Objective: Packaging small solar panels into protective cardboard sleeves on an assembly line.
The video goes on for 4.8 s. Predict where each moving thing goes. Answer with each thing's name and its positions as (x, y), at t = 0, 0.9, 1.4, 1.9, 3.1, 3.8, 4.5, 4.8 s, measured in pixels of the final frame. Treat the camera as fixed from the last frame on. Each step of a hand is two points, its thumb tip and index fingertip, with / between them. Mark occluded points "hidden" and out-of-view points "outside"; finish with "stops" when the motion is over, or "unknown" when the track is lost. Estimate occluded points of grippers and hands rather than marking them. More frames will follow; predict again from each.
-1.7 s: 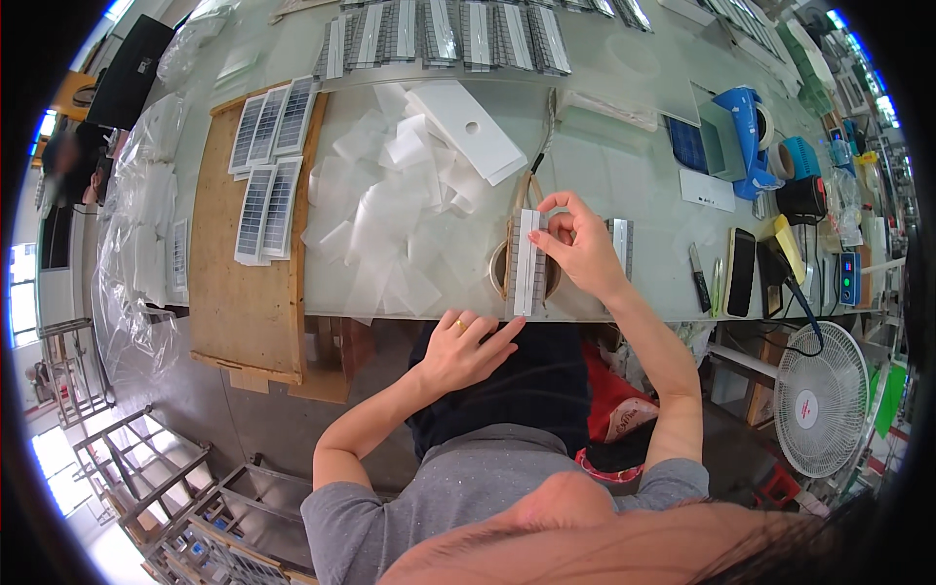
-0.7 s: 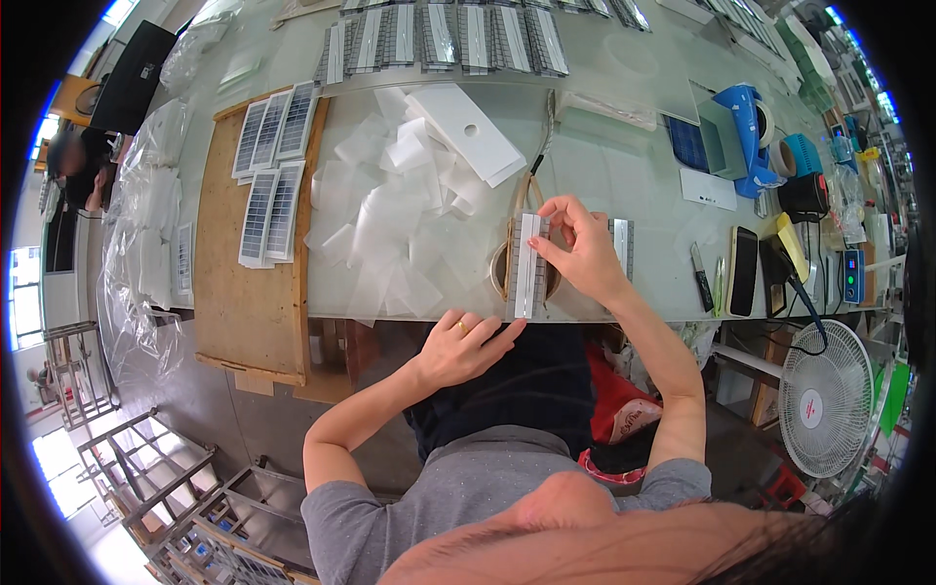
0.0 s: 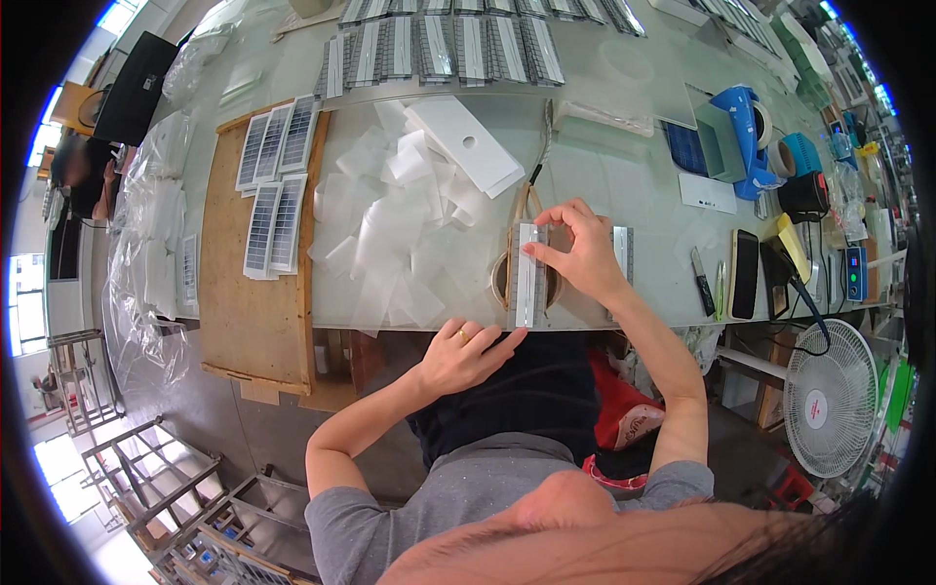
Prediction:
small solar cell panel: (531, 275) (530, 273) (530, 306) hidden (542, 272) (521, 289) (447, 302) (228, 184)
white backing sheet with hole: (468, 143) (470, 145) (530, 222) (525, 274) (540, 265) hidden hidden hidden
left hand: (503, 351)/(524, 330) (491, 191)/(474, 159) (495, 286)/(511, 272) (497, 337)/(504, 333) (511, 290)/(517, 258) (504, 304)/(480, 275) (426, 312)/(430, 279) (235, 191)/(229, 172)
right hand: (528, 251)/(542, 226) (527, 250)/(536, 241) (549, 218)/(547, 232) (536, 264)/(554, 266) (554, 269)/(563, 265) (542, 277)/(570, 252) (542, 231)/(555, 196) (604, 152)/(612, 127)

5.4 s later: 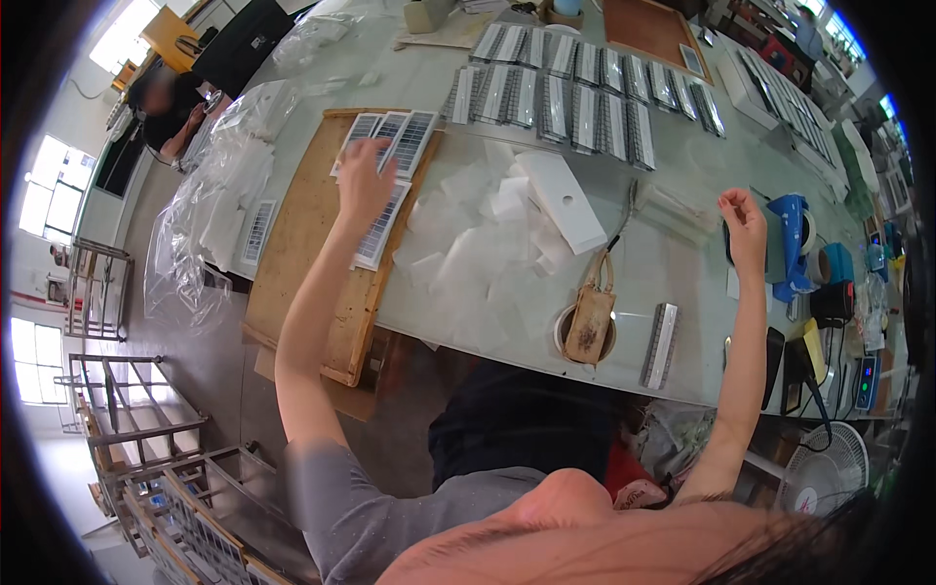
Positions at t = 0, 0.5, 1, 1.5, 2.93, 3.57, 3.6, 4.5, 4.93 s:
small solar cell panel: (660, 345) (660, 345) (660, 345) (660, 345) (660, 345) (674, 333) (669, 329) (604, 323) (603, 325)
translucent plastic film sheet: hidden (471, 255) (461, 263) (543, 306) (586, 320) (586, 320) (586, 320) hidden hidden
left hand: (393, 166)/(387, 147) (458, 295)/(444, 278) (452, 293)/(442, 278) (549, 324)/(540, 310) (556, 389)/(570, 370) stops
right hand: (717, 199)/(718, 196) (654, 271)/(674, 230) (591, 317)/(613, 276) (588, 339)/(593, 326) (637, 291)/(652, 277) (669, 324)/(675, 300) (663, 319)/(671, 292) (596, 302)/(607, 283) (595, 303)/(607, 283)

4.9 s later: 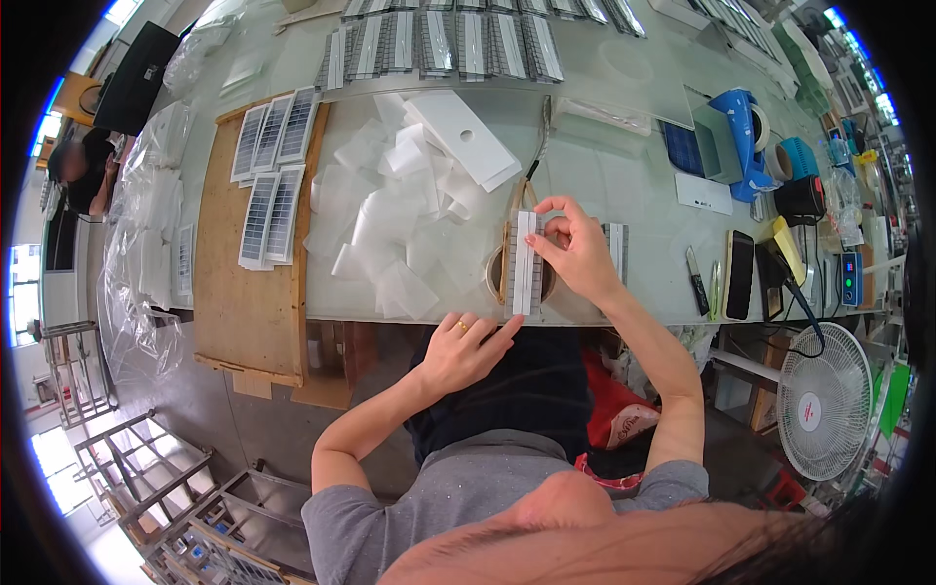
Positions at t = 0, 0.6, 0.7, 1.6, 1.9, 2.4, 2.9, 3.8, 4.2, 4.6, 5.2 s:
small solar cell panel: (528, 263) (529, 263) (529, 262) (526, 273) (533, 275) hidden hidden hidden (554, 269) (518, 280) (505, 298)
white backing sheet with hole: (467, 137) (467, 137) (467, 137) (470, 137) (469, 139) (526, 265) (523, 264) (528, 260) hidden hidden hidden
left hand: (505, 340)/(522, 317) (492, 339)/(520, 317) (489, 340)/(520, 317) (490, 185)/(474, 159) (472, 160)/(468, 149) (495, 329)/(508, 321) (499, 327)/(503, 321) (503, 311)/(511, 292) (514, 254)/(511, 243) (500, 289)/(474, 267) (493, 284)/(482, 262)
right hand: (530, 237)/(539, 213) (528, 236)/(541, 212) (528, 237)/(541, 214) (524, 238)/(534, 232) (531, 221)/(537, 217) (531, 250)/(545, 247) (527, 248)/(547, 245) (527, 320)/(543, 298) (563, 235)/(588, 224) (542, 257)/(565, 239) (532, 267)/(553, 234)

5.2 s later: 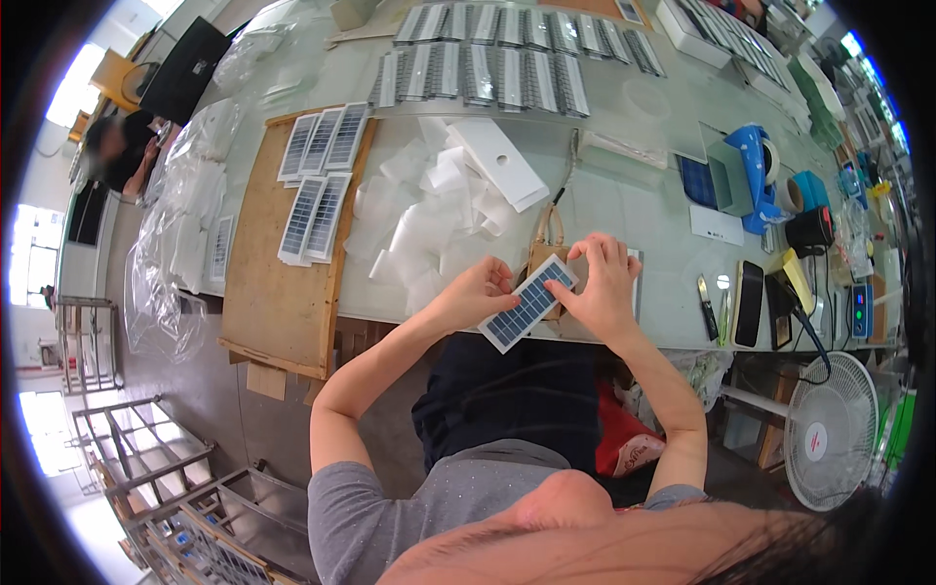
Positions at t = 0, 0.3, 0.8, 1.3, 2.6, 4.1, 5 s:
small solar cell panel: (528, 304) (463, 306) (274, 169) (280, 143) (284, 151) stops
translucent plastic film sheet: hidden hidden hidden hidden (468, 260) (548, 274) (546, 280)
small solar cell panel: (635, 285) (635, 285) (635, 285) (635, 285) (635, 285) (635, 285) (605, 275)
left hand: (516, 300)/(507, 279) (444, 302)/(455, 277) (259, 175)/(261, 164) (280, 139)/(276, 133) (487, 298)/(484, 290) (529, 336)/(530, 323) (527, 355)/(541, 330)
right hand: (553, 286)/(575, 256) (558, 276)/(580, 243) (578, 280)/(598, 252) (607, 201)/(620, 181) (554, 279)/(566, 222) (563, 244)/(574, 228) (614, 254)/(619, 226)

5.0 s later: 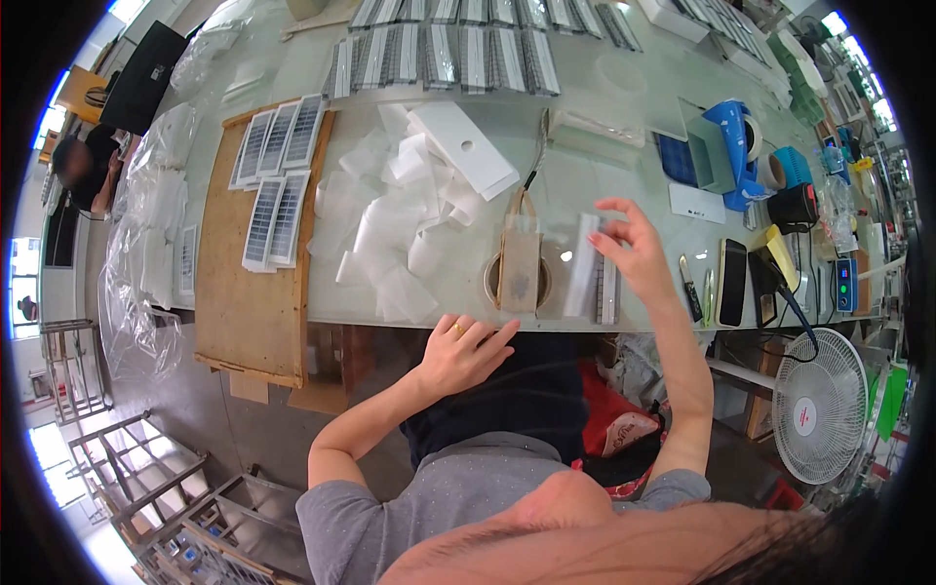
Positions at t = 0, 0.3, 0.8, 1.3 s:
small solar cell panel: (582, 265) (522, 262) stops
right hand: (590, 240)/(594, 211) (528, 232)/(533, 213) (528, 238)/(533, 221) (528, 239)/(534, 222)

